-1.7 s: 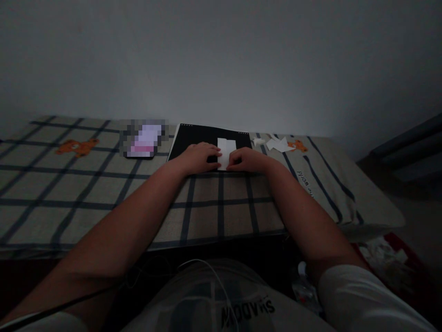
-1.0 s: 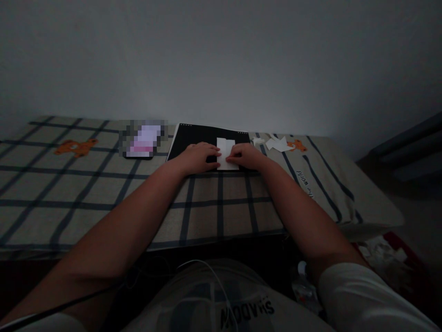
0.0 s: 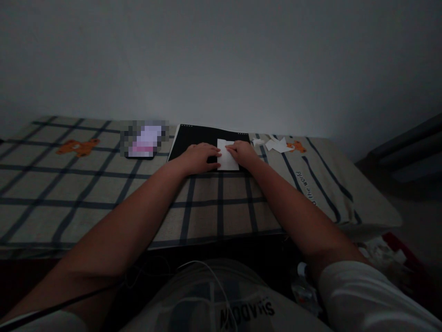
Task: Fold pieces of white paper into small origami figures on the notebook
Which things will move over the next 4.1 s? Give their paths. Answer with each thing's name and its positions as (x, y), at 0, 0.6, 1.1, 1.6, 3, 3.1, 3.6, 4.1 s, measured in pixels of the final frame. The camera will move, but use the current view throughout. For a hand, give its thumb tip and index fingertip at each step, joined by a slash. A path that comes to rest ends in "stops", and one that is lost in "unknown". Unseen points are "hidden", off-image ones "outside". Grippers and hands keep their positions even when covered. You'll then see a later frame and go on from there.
folded white paper: (224, 155) (224, 155) (224, 155) (224, 155) (221, 143) (221, 146) (219, 155) (220, 156)
left hand: (219, 165)/(221, 156) (220, 165)/(221, 156) (219, 166)/(221, 157) (221, 168)/(226, 161) (213, 139)/(208, 132) (211, 143)/(209, 134) (207, 154)/(210, 148) (206, 151)/(207, 152)
right hand: (228, 149)/(225, 152) (230, 149)/(226, 144) (232, 150)/(227, 142) (229, 156)/(223, 152) (233, 144)/(228, 136) (232, 145)/(227, 138) (233, 153)/(225, 143) (235, 152)/(231, 153)

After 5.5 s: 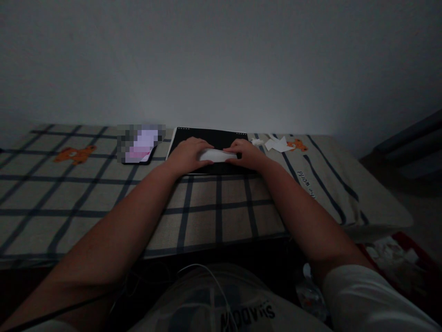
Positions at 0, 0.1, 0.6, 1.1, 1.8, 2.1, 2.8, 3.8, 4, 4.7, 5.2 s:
left hand: (211, 163)/(214, 149) (210, 163)/(214, 152) (210, 162)/(213, 158) (210, 161)/(212, 160) (209, 158)/(211, 159) (207, 154)/(209, 155) (206, 157)/(208, 157) (208, 163)/(210, 161) (208, 163)/(209, 162) stops

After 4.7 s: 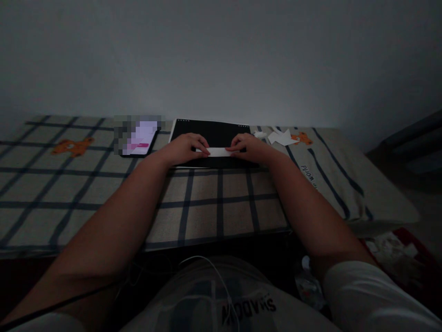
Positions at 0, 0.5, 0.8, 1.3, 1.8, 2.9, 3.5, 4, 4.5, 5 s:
left hand: (208, 155)/(208, 157) (206, 155)/(209, 158) (206, 155)/(209, 158) (206, 155)/(208, 158) (217, 156)/(210, 156) (220, 161)/(221, 157) stops
right hand: (232, 155)/(224, 153) (230, 154)/(225, 153) (233, 152)/(227, 153) (238, 152)/(234, 155) (239, 152)/(234, 154) (239, 152)/(234, 154) (238, 152)/(234, 155) (238, 150)/(233, 151) stops

